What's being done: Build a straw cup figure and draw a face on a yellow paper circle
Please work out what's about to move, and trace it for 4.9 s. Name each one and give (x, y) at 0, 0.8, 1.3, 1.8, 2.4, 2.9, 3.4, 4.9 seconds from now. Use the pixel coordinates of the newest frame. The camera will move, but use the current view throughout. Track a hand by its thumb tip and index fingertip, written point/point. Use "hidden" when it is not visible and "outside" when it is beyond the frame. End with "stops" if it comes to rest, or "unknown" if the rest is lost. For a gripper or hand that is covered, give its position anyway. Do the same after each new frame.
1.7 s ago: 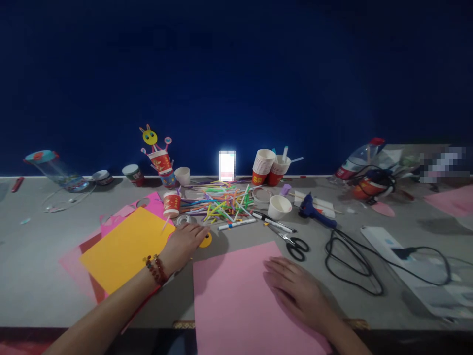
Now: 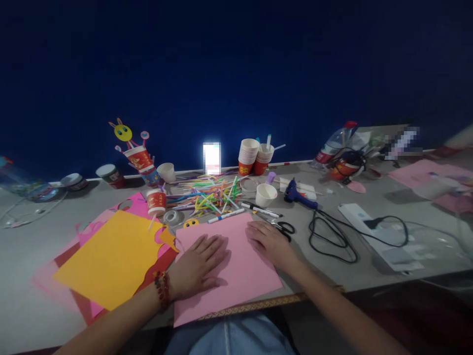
light pink paper sheet: (224, 266) (221, 260) (222, 255) stops
black pen: (266, 211) (268, 212) (284, 217) (253, 244) (281, 274) (294, 304) (330, 265) (299, 269)
left hand: (233, 286)/(242, 253) (230, 278)/(237, 246) (233, 275)/(238, 243) (242, 249)/(240, 251) (257, 274)/(254, 290) (274, 306)/(259, 328) (244, 285)/(238, 302) (264, 300)/(268, 295)
right hand: (264, 240)/(257, 235) (287, 214)/(287, 215) (305, 220)/(302, 218) (268, 239)/(268, 239) (263, 266)/(252, 264) (286, 308)/(266, 314) (322, 247)/(319, 246) (289, 262)/(290, 270)

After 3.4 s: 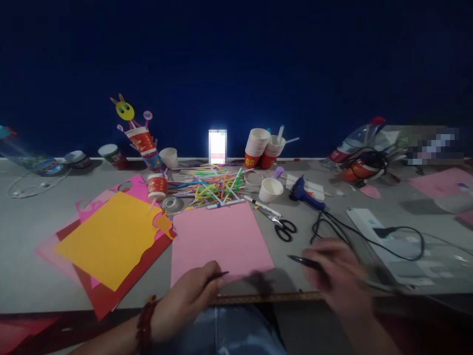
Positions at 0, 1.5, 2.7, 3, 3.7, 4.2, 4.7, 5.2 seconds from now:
black pen: (333, 271) (296, 268) stops
left hand: (237, 280)/(230, 294) (257, 294)/(261, 289) stops
right hand: (325, 251)/(323, 250) (286, 260)/(286, 268) (284, 260)/(283, 268) (284, 260)/(283, 268) (285, 262)/(284, 272) (286, 265)/(290, 277) (288, 265)/(291, 276) (285, 258)/(285, 267)

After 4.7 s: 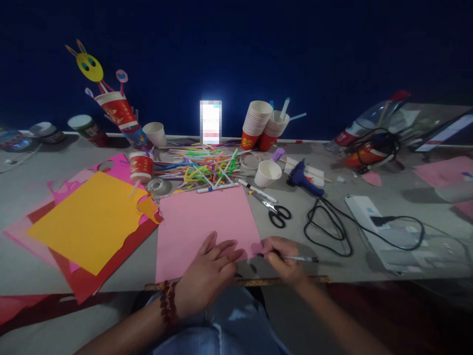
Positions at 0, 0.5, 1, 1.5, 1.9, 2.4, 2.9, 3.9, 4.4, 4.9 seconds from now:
right hand: (279, 251)/(281, 263) (276, 244)/(275, 254) (276, 246)/(274, 253) (275, 245)/(275, 254) (276, 245)/(276, 254) (278, 247)/(278, 257) (279, 250)/(280, 260) (280, 250)/(281, 261) (281, 244)/(280, 252) (281, 244)/(279, 251)

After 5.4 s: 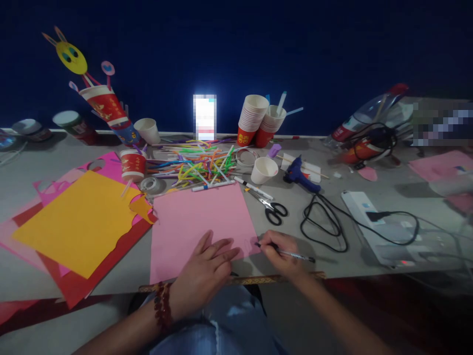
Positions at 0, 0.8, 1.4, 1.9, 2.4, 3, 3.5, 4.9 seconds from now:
right hand: (277, 244)/(275, 252) (279, 248)/(282, 260) (280, 242)/(277, 249) (279, 243)/(276, 250) (280, 243)/(277, 251) (280, 244)/(280, 254) (281, 247)/(282, 258) (278, 249)/(279, 254)

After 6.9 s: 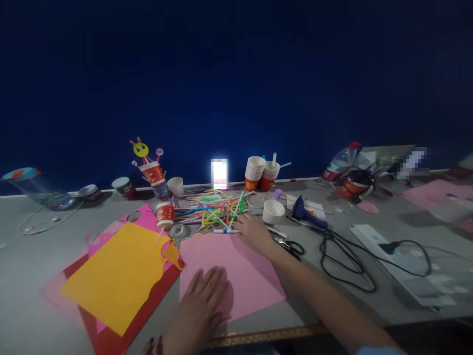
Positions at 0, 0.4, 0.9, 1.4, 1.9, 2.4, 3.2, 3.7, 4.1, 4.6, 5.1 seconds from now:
white marker with blue tip: (231, 231) (254, 248) (279, 277) (306, 286) (299, 286) stops
left hand: (228, 305)/(242, 282) (234, 294)/(239, 272) (269, 296)/(264, 298) (279, 321)/(281, 311) (278, 321)/(282, 306) stops
right hand: (249, 230)/(246, 230) (268, 251)/(264, 250) (267, 274)/(279, 288) (301, 277)/(301, 279) (293, 279)/(295, 289) (292, 279)/(296, 289) (292, 279)/(294, 289) (294, 282)/(297, 293) (295, 284)/(301, 296) (294, 279)/(297, 290) (293, 279)/(295, 289)

